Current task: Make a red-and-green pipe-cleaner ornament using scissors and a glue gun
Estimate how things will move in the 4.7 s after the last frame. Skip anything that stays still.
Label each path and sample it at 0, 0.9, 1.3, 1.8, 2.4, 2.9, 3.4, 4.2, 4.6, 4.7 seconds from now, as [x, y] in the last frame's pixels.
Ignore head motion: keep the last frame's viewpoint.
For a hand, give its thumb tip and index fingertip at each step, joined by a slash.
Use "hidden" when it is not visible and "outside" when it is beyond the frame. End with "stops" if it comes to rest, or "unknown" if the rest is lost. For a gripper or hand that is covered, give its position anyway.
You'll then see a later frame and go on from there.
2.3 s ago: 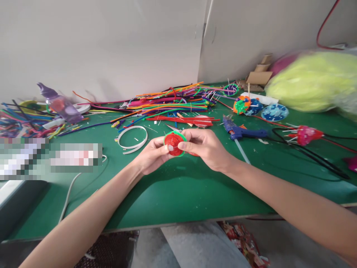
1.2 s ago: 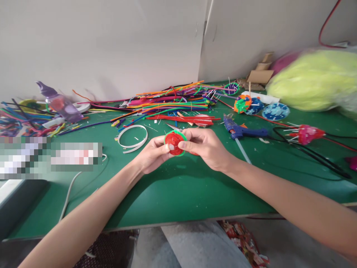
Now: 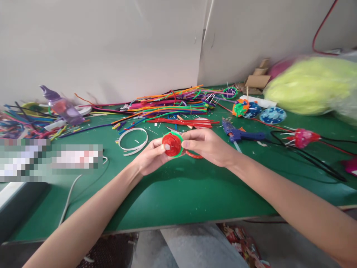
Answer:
left hand: [168, 147]/[175, 144] [168, 145]/[176, 141] [171, 148]/[176, 147] [174, 150]/[177, 148] [172, 149]/[177, 147] [172, 149]/[177, 147] [171, 148]/[178, 145] [172, 153]/[178, 149] stops
right hand: [179, 144]/[181, 148] [179, 140]/[185, 149] [185, 147]/[190, 156] [187, 149]/[193, 159] [183, 148]/[194, 158] [183, 149]/[193, 158] [184, 147]/[192, 158] [179, 153]/[193, 152] stops

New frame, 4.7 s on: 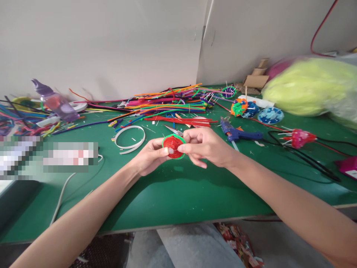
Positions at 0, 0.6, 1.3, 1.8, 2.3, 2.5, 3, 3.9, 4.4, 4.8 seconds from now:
red-and-green pipe-cleaner ornament: [174, 147] [174, 148] [174, 148] [175, 147] [175, 148] [175, 147] [174, 148] [175, 148] [170, 143] [171, 139]
left hand: [171, 150]/[176, 148] [172, 149]/[174, 149] [171, 150]/[175, 149] [171, 149]/[175, 149] [172, 150]/[176, 149] [172, 150]/[176, 148] [171, 150]/[176, 148] [171, 150]/[175, 149] [167, 145]/[172, 141] [169, 143]/[173, 136]
right hand: [176, 152]/[191, 150] [175, 150]/[188, 151] [176, 151]/[187, 150] [175, 151]/[187, 149] [175, 151]/[187, 149] [175, 150]/[186, 149] [175, 151]/[186, 150] [175, 151]/[186, 149] [183, 136]/[184, 141] [179, 142]/[182, 142]

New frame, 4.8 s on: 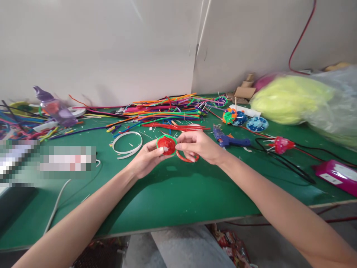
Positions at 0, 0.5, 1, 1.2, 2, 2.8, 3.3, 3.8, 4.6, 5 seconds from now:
red-and-green pipe-cleaner ornament: [167, 146] [166, 144] [164, 144] [165, 143] [167, 146] [166, 149] [168, 150] [170, 150] stops
blue hot glue gun: [221, 138] [221, 138] [221, 138] [221, 138] [221, 138] [222, 138] [220, 138] [211, 152] [205, 163] [205, 161]
left hand: [165, 149]/[169, 143] [166, 146]/[168, 142] [164, 146]/[167, 141] [164, 145]/[166, 141] [167, 149]/[170, 144] [163, 141]/[163, 151] [165, 143]/[167, 148] [168, 145]/[171, 148] [168, 147]/[171, 151] [169, 147]/[169, 152]
right hand: [174, 148]/[177, 148] [173, 146]/[178, 146] [176, 145]/[177, 150] [175, 142]/[178, 145] [175, 146]/[183, 148] [229, 143]/[225, 139] [228, 152]/[211, 149] [221, 165]/[206, 163] [211, 172]/[200, 164] [214, 170]/[203, 160]

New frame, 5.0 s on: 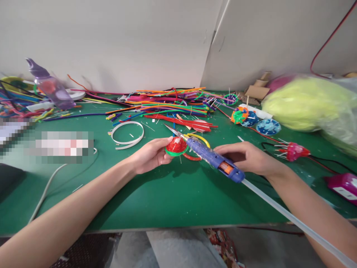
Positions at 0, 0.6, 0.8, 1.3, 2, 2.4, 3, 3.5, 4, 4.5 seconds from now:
blue hot glue gun: [215, 160] [218, 162] [220, 163] [225, 160] [225, 159] stops
right hand: [224, 171]/[211, 159] [228, 175]/[212, 164] [230, 175]/[211, 165] [229, 170]/[218, 168] [223, 165]/[217, 169] [227, 166]/[220, 170] [226, 164]/[220, 168] [230, 165]/[222, 169] [224, 165]/[222, 170] [225, 165]/[223, 170]

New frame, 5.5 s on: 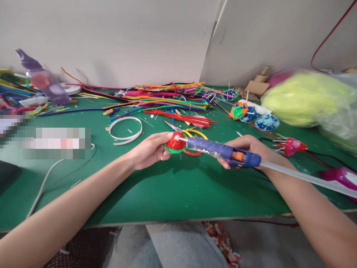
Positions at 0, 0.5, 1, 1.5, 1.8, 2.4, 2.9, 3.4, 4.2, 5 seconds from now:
red-and-green pipe-cleaner ornament: [176, 142] [180, 141] [180, 136] [179, 134] [181, 138] [181, 136] [182, 135] [182, 136] stops
blue hot glue gun: [225, 152] [235, 118] [222, 136] [256, 135] stops
left hand: [175, 135]/[176, 142] [177, 137]/[176, 142] [177, 138]/[177, 143] [175, 137]/[178, 138] [178, 140]/[179, 142] stops
right hand: [224, 159]/[225, 165] [235, 135]/[225, 128] [227, 141]/[221, 133] [188, 132]/[185, 132] [188, 137]/[190, 138] [191, 134]/[191, 135] [191, 133]/[190, 134] [191, 132]/[193, 136] [190, 136]/[197, 142] [189, 136]/[196, 143]

